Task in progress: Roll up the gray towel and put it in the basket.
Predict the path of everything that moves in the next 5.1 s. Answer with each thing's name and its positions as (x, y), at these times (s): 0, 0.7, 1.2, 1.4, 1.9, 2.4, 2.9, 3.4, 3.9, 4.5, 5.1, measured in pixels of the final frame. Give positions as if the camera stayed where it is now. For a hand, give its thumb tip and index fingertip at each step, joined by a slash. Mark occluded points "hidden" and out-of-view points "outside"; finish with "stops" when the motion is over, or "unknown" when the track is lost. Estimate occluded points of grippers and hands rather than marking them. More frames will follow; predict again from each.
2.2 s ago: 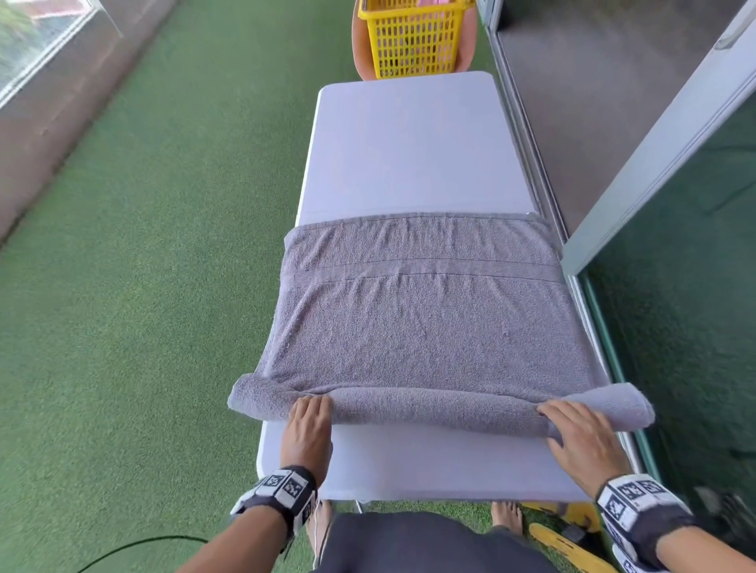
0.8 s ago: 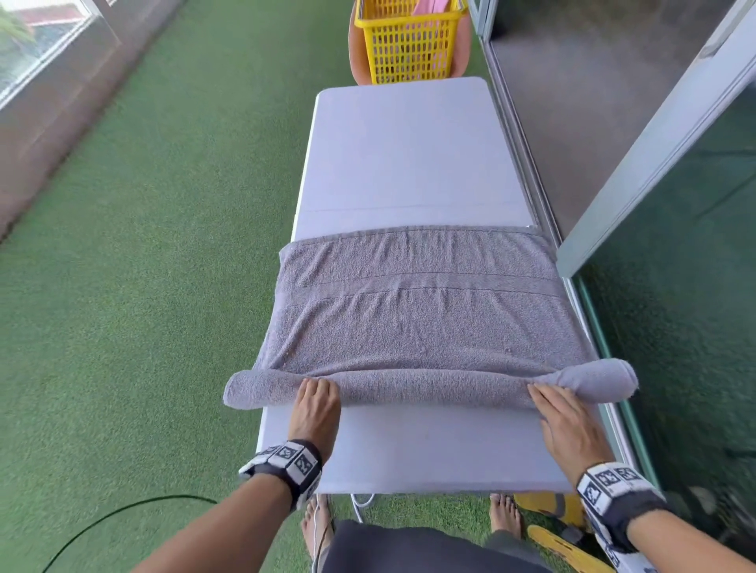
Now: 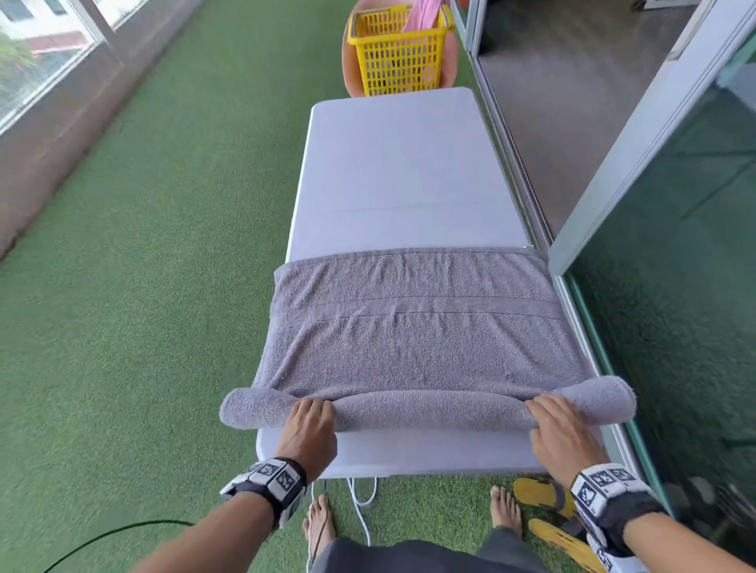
gray towel: (423, 352) (422, 360) (422, 356) (422, 340) (421, 352) (424, 359) (420, 313) (420, 317) (429, 372) hidden hidden
left hand: (317, 446)/(327, 432) (338, 422)/(336, 401) (336, 393)/(335, 383) (344, 388)/(332, 354) (333, 401)/(326, 367) (327, 391)/(330, 362) (298, 332)/(303, 304) (386, 387)/(381, 392) (414, 410)/(408, 425) unknown
right hand: (538, 431)/(528, 409) (523, 422)/(516, 394) (519, 385)/(510, 362) (508, 380)/(506, 340) (512, 385)/(502, 350) (517, 389)/(499, 357) (520, 327)/(521, 293) (440, 383)/(463, 382) (438, 390)/(469, 391) unknown

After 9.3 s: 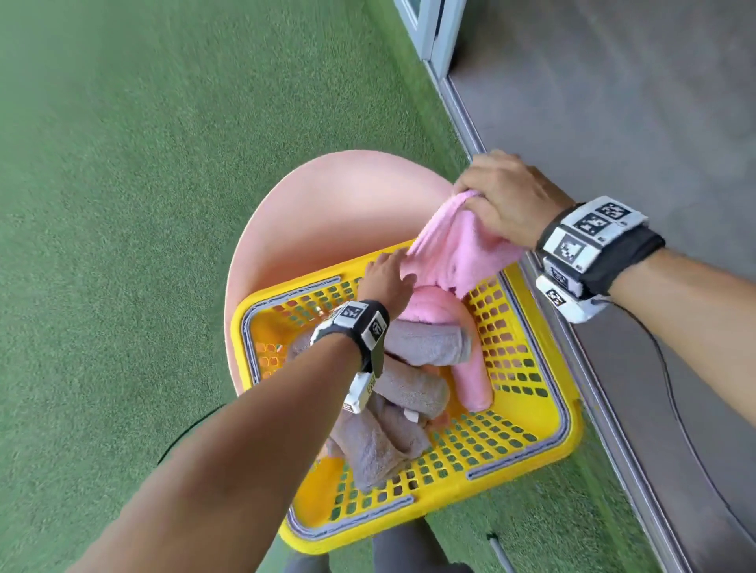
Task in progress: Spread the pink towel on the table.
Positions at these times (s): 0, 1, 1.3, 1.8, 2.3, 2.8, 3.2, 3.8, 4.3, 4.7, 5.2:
pink towel: (458, 248) outside outside outside outside outside outside outside outside outside outside

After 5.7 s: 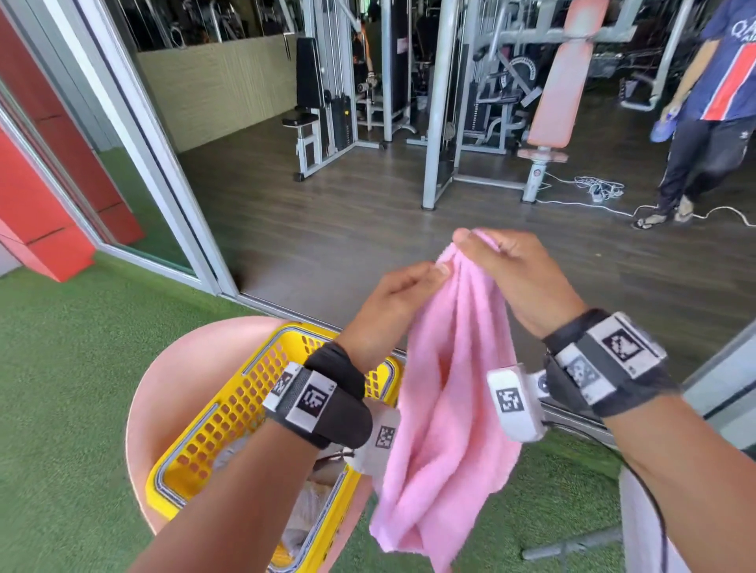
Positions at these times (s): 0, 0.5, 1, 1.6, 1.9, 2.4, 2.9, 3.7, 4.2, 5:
pink towel: (449, 402) (430, 391) (424, 395) (425, 394) (418, 383) (407, 377) (427, 377) (425, 367) (402, 368) (396, 402)
left hand: (442, 267)/(456, 282) (414, 232)/(434, 252) (412, 232)/(426, 253) (415, 259)/(424, 272) (399, 234)/(406, 246) (407, 260)/(422, 278) (436, 268)/(448, 280) (425, 264)/(413, 289) (371, 192)/(357, 225) (386, 285)/(376, 318)
right hand: (456, 236)/(457, 268) (432, 240)/(457, 275) (432, 265)/(453, 295) (445, 284)/(474, 308) (420, 287)/(436, 308) (432, 278)/(435, 298) (430, 224)/(431, 238) (438, 223)/(429, 225) (415, 275)/(424, 298) (411, 303)/(403, 308)

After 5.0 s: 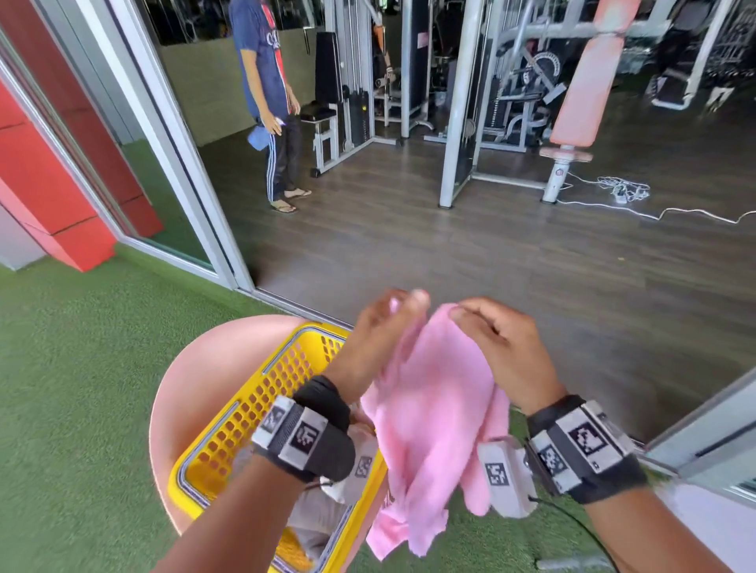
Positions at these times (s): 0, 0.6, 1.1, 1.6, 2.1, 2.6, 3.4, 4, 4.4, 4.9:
pink towel: (435, 419) (412, 445) (450, 499) outside outside outside outside outside outside outside
left hand: (427, 297)/(413, 329) (424, 357)/(422, 357) (432, 386)/(414, 396) (575, 549)/outside outside outside outside outside outside unknown
right hand: (451, 315)/(443, 320) (421, 341)/(410, 349) (498, 418)/(489, 424) outside outside outside outside outside outside outside

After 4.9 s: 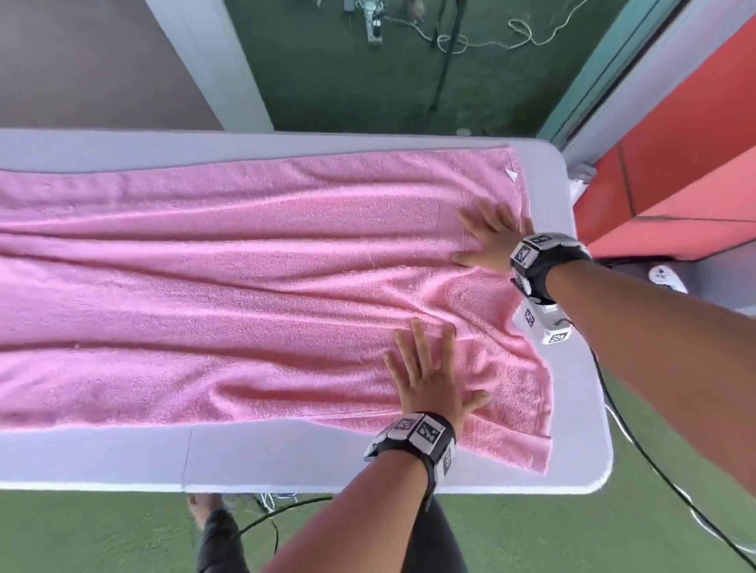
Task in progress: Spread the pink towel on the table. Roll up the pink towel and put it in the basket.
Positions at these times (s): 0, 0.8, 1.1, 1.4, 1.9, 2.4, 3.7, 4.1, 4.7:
pink towel: (260, 295) (233, 286) (232, 284) (253, 282) (252, 309) (257, 316) (155, 301) (158, 293) (145, 287)
left hand: (493, 386)/(444, 321) (299, 422)/(314, 411) (353, 455)/(369, 421) (392, 434)/(406, 412) (350, 535)/(365, 518) (137, 518)/(152, 483) outside outside unknown
right hand: (450, 259)/(457, 211) (487, 432)/(481, 417) (501, 444)/(494, 433) (521, 462)/(515, 452) (542, 563)/(526, 549) (220, 519)/(219, 494) outside outside unknown

